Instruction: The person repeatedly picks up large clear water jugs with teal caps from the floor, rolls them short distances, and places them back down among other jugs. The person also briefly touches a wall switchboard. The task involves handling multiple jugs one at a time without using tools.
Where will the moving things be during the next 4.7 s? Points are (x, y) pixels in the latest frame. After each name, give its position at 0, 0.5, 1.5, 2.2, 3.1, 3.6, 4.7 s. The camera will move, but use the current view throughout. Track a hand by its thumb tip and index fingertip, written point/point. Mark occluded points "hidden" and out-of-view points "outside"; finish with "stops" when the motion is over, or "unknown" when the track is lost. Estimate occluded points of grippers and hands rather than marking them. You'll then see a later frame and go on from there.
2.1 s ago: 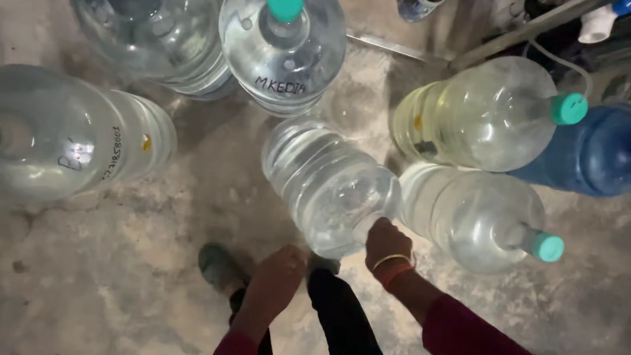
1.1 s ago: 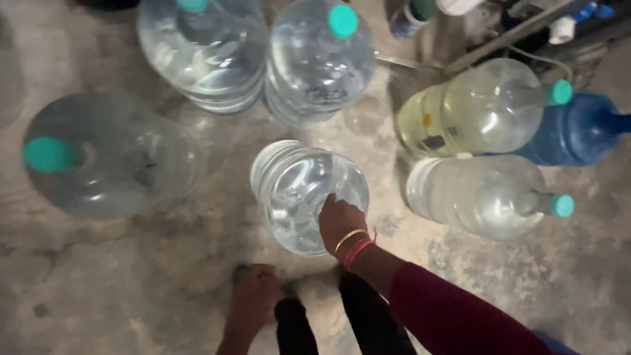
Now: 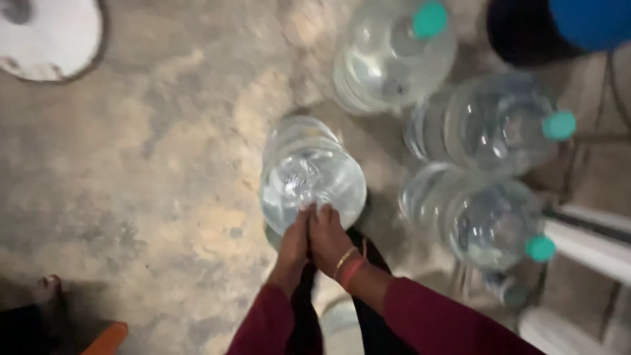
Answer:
clear water jug with teal cap and yellow sticker: (311, 179) (298, 172) (292, 155) (282, 159) (235, 128) (168, 138) (177, 134)
left hand: (301, 212)/(315, 209) (272, 226)/(243, 214) (322, 204)/(303, 209) (317, 204)/(291, 204) (293, 191)/(258, 194) (290, 206)/(261, 209) (251, 171)/(223, 179)
right hand: (312, 238)/(307, 210) (308, 189)/(306, 184) (307, 153)/(297, 143) (301, 148)/(285, 141) (251, 95)/(254, 74) (160, 143)/(157, 122) (182, 123)/(178, 123)

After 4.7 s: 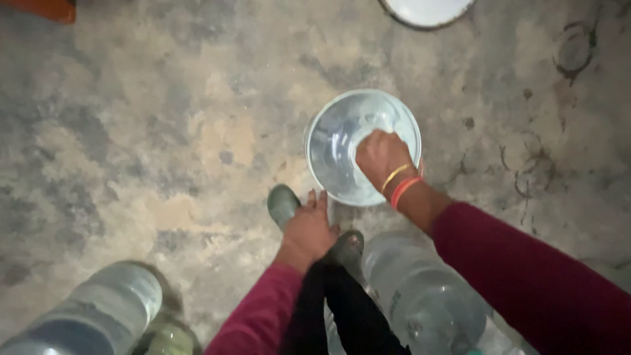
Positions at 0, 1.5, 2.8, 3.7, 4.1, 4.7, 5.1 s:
clear water jug with teal cap and yellow sticker: (363, 148) (390, 148) (492, 101) (547, 70) (544, 65) (540, 70) (551, 79)
left hand: (337, 225)/(320, 189) (319, 191)/(313, 148) (372, 167)/(369, 125) (440, 148)/(438, 109) (427, 137)/(428, 105) (454, 116)/(457, 74) (520, 129)/(525, 78)
right hand: (375, 155)/(374, 150) (414, 166)/(416, 155) (519, 143)/(520, 141) (565, 72)/(562, 71) (561, 80)/(561, 72) (561, 91)/(547, 70) (542, 89)/(562, 58)

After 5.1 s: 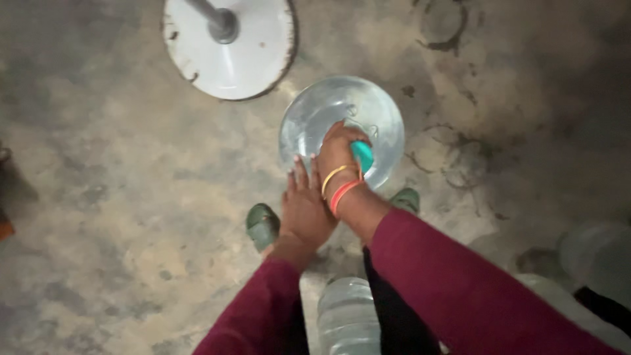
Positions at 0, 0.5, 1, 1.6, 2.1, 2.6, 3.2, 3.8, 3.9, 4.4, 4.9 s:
clear water jug with teal cap and yellow sticker: (341, 136) (411, 112) (487, 89) (511, 39) outside outside (534, 7) outside outside outside outside
left hand: (336, 198)/(310, 152) (386, 169)/(391, 119) (402, 179)/(408, 132) (430, 137)/(440, 78) (446, 101)/(452, 42) (454, 107)/(447, 56) (496, 117)/(467, 67) (564, 74)/(567, 21) (554, 87)/(555, 39) (613, 55)/(616, 3) (602, 52)/(598, 5)
right hand: (338, 149)/(342, 111) (421, 169)/(424, 162) (508, 122)/(505, 125) (508, 23)/(512, 26) outside (520, 9)/outside (543, 22)/(548, 12) outside outside outside outside

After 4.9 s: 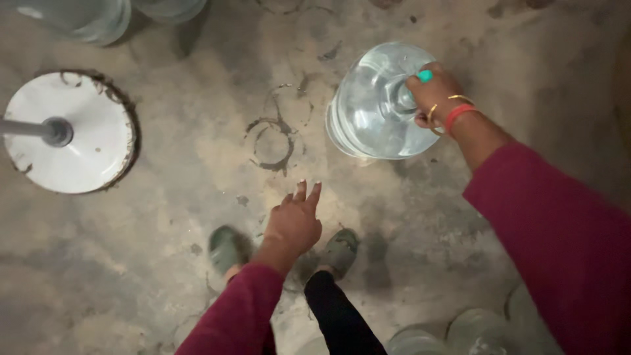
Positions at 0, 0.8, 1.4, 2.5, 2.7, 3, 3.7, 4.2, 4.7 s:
clear water jug with teal cap and yellow sticker: (385, 102) (394, 113) (389, 106) stops
left hand: (312, 221)/(315, 182) (311, 195)/(308, 155) (266, 214)/(225, 176) outside outside outside outside outside outside
right hand: (405, 78)/(413, 68) (417, 98)/(414, 84) (342, 157)/(339, 135) outside outside outside outside outside outside

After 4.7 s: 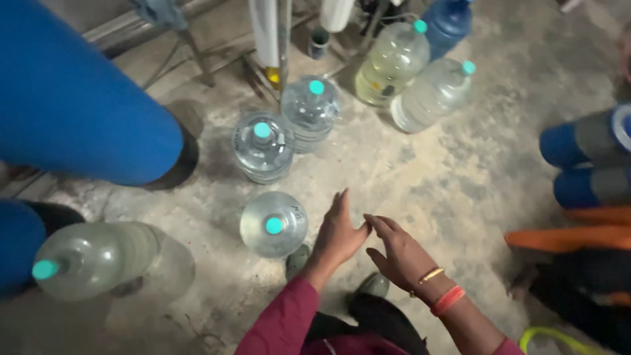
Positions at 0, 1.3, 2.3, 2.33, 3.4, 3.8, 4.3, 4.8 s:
clear water jug marked MKEDIA: (310, 111) (310, 111) (324, 127) (325, 127) (354, 93) (358, 89) (355, 97) (355, 97)
left hand: (372, 221)/(345, 185) (343, 154)/(319, 145) (352, 163)/(335, 158) (352, 162)/(335, 157) (341, 168)/(325, 165) (339, 167)/(326, 165) (320, 169)/(305, 170) (317, 187)/(304, 184)
right hand: (372, 254)/(369, 216) (374, 138)/(370, 100) (337, 129)/(338, 129) (339, 130)/(339, 130) (364, 77)/(365, 78) (365, 68)/(372, 76) (352, 173)/(348, 154) (281, 142)/(260, 124)

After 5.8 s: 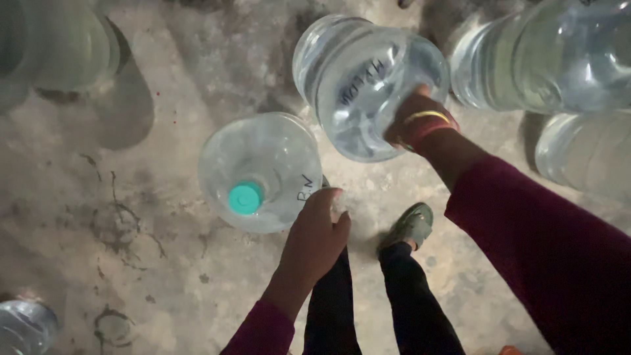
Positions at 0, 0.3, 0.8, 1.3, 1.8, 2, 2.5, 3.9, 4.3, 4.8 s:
clear water jug marked MKEDIA: (370, 89) (380, 120) (436, 180) (463, 187) (504, 194) (517, 183) (539, 162) stops
clear water jug marked BN: (260, 173) (260, 173) (260, 173) (260, 173) (260, 173) (260, 173) (260, 173) (281, 173) (329, 164) (388, 116)
left hand: (344, 215)/(336, 191) (359, 236)/(354, 220) (421, 225)/(424, 196) (445, 242)/(446, 217) (473, 245)/(469, 227) (495, 249)/(502, 221) (482, 246)/(475, 219) (233, 220)/(232, 193) (263, 233)/(267, 203) (304, 217)/(305, 186)
right hand: (400, 135)/(416, 112) (398, 209)/(403, 192) (429, 231)/(417, 233) (499, 250)/(503, 244) (479, 273)/(483, 256) (538, 214)/(528, 215) (550, 200)/(552, 197) (283, 209)/(288, 193) (351, 215)/(362, 202) (446, 133)/(449, 129)

